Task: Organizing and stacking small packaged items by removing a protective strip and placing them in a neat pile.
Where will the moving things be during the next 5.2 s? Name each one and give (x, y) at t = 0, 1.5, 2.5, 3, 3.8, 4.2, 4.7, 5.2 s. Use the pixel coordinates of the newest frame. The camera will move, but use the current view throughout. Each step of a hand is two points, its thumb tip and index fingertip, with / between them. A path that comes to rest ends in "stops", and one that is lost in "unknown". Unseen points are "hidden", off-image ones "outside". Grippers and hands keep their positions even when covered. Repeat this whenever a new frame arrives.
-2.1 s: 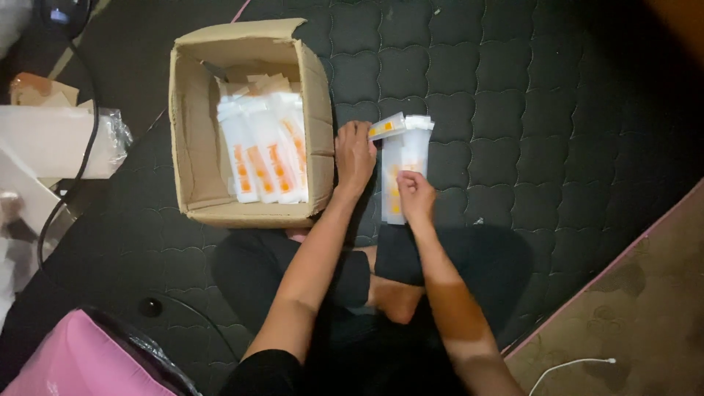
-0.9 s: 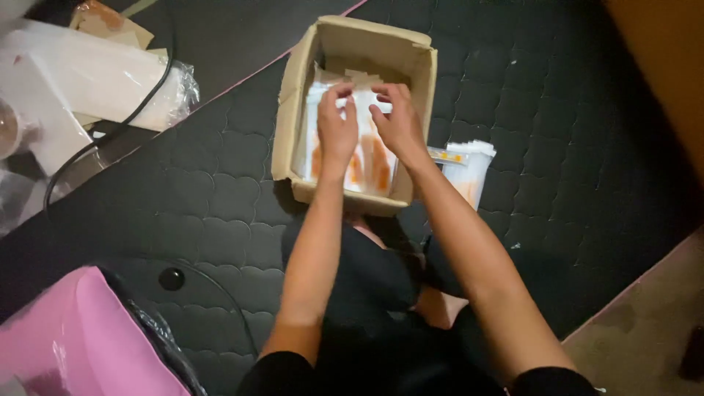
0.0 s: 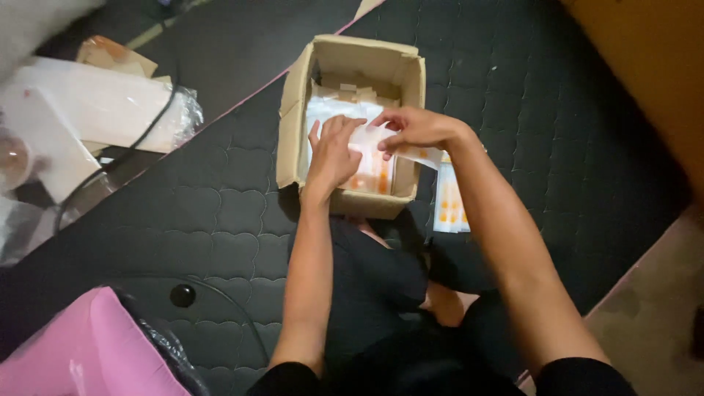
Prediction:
translucent sleeve with orange print: (405, 147) (463, 243) (493, 248) (477, 229) (482, 253) (472, 243) (456, 231) (460, 234)
left hand: (352, 154)/(365, 124) (432, 236)/(430, 240) (449, 244)/(447, 249) (429, 227)/(427, 227) (451, 281)/(452, 268) (473, 212)/(472, 211) (469, 177)/(467, 179) (474, 181)/(470, 182)
right hand: (379, 147)/(371, 131) (454, 251)/(443, 249) (547, 251)/(545, 256) (528, 233)/(529, 235) (509, 216)/(506, 215) (471, 223)/(472, 224) (451, 279)/(450, 273) (455, 281)/(453, 277)

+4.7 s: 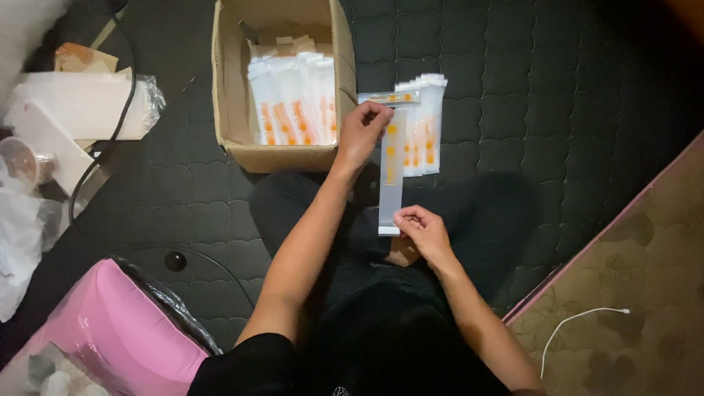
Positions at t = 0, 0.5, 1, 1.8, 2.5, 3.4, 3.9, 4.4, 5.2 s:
translucent sleeve with orange print: (392, 172) (397, 174) (398, 176) (436, 173) (410, 175) (416, 173) (431, 178) (400, 180) (394, 144)
left hand: (390, 113)/(391, 116) (395, 117)/(395, 118) (399, 118)/(398, 119) (370, 166)/(372, 162) (353, 180)/(355, 178) (359, 178)/(361, 177) (374, 215)/(378, 210) (401, 135)/(398, 142) (393, 108)/(393, 118)
right hand: (396, 221)/(397, 215) (403, 223)/(403, 220) (401, 224)/(401, 221) (485, 182)/(484, 180) (444, 174)/(451, 177) (453, 171)/(457, 174) (458, 154)/(461, 152) (398, 156)/(399, 155) (396, 224)/(396, 219)

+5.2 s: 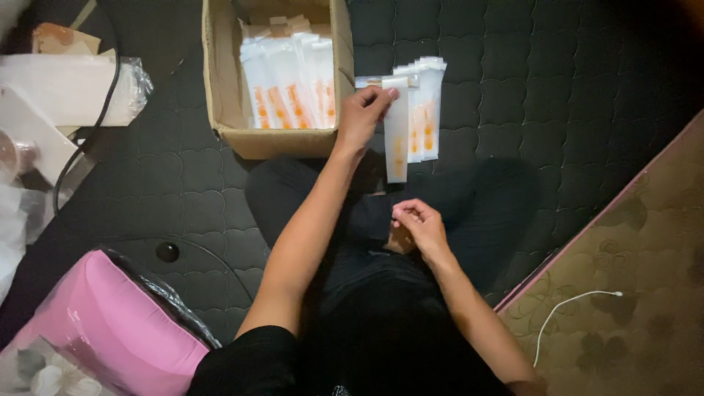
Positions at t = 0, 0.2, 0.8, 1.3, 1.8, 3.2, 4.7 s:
translucent sleeve with orange print: (396, 130) (405, 115) (399, 139) (402, 145) (401, 167) (405, 157) (424, 163)
left hand: (396, 92)/(395, 103) (406, 103)/(404, 114) (396, 85)/(393, 95) (404, 91)/(401, 100) (405, 122)/(402, 127) (412, 95)/(413, 97) (371, 131)/(371, 127)
right hand: (396, 212)/(396, 207) (409, 184)/(417, 173) (403, 195)/(408, 182) (397, 212)/(403, 200) (418, 207)/(419, 204) (403, 204)/(407, 196) (467, 188)/(469, 186)

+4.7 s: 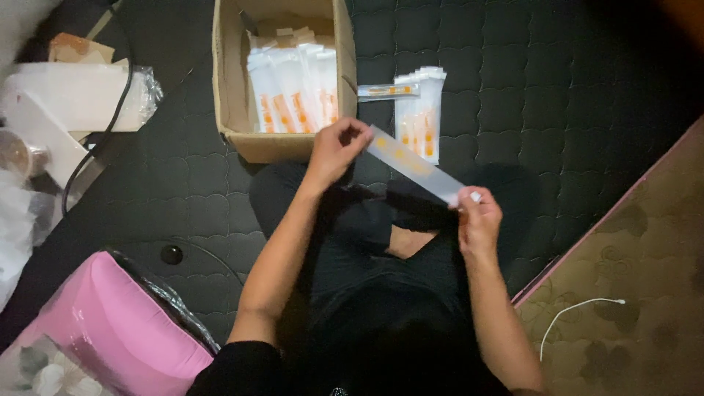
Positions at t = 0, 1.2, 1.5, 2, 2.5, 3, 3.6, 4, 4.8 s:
translucent sleeve with orange print: (420, 168) (410, 168) (410, 168) (410, 168) (416, 167) (408, 178) (397, 164) stops
left hand: (369, 136)/(368, 133) (349, 166)/(350, 167) (350, 166)/(350, 166) (350, 168)/(350, 168) (356, 187)/(357, 186) (399, 154)/(397, 149) (392, 115)/(392, 122) (397, 118)/(397, 124) (398, 117)/(398, 123)
right hand: (462, 193)/(465, 190) (445, 165)/(451, 167) (445, 165)/(451, 167) (446, 165)/(451, 166) (449, 149)/(452, 149) (404, 149)/(406, 151) (396, 200)/(398, 199) (395, 216)/(395, 215) (395, 216)/(396, 216)

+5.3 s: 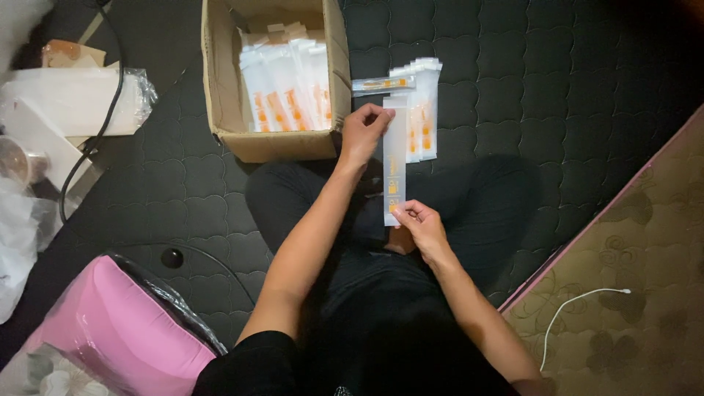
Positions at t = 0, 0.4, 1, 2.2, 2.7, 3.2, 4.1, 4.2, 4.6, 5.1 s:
translucent sleeve with orange print: (395, 161) (410, 159) (379, 156) (400, 156) (402, 155) (387, 170) (392, 172) (390, 170) (392, 170) (389, 177)
left hand: (392, 113)/(391, 119) (363, 138)/(360, 140) (361, 168)/(359, 170) (348, 160)/(346, 166) (352, 163)/(350, 168) (393, 170)/(385, 172) (394, 116)/(405, 117) (386, 113)/(399, 110) (391, 112)/(403, 108) (385, 123)/(400, 121)
right hand: (394, 212)/(394, 211) (452, 180)/(453, 181) (430, 173)/(381, 169) (444, 153)/(448, 159) (445, 150)/(451, 151) (388, 170)/(384, 162) (381, 183)/(384, 188) (381, 198)/(382, 200) (382, 216)/(385, 227) (376, 231)/(377, 237)

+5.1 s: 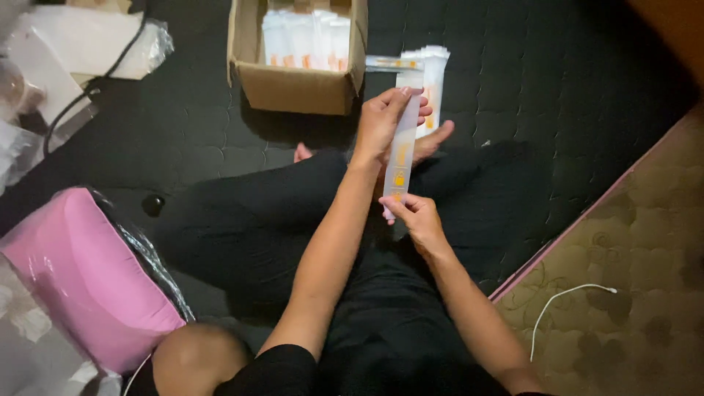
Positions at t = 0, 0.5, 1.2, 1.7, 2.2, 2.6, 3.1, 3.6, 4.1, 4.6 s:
narrow clear packet with orange print: (394, 64) (394, 64) (394, 64) (394, 64) (404, 51) (408, 62) (389, 72) stops
translucent sleeve with orange print: (403, 146) (416, 123) (410, 109) (421, 111) (432, 110) (427, 109) (426, 107) hidden hidden hidden
translucent sleeve with orange print: hidden hidden hidden hidden hidden hidden hidden hidden (292, 53) (285, 13)
left hand: (405, 91)/(418, 93) (423, 65)/(434, 65) (416, 61)/(425, 64) (411, 64)/(417, 66) (388, 60)/(389, 60) (394, 70)/(399, 68) (414, 67)/(407, 68) (286, 30)/(287, 24) (289, 45)/(287, 38) (287, 6)/(282, 8)
right hand: (384, 200)/(384, 208) (402, 187)/(399, 189) (403, 160)/(415, 143) (424, 117)/(424, 114) (433, 114)/(434, 113) (411, 118)/(411, 118) (411, 117)/(418, 116) (378, 62)/(383, 51) (299, 68)/(308, 61) (289, 18)/(286, 4)

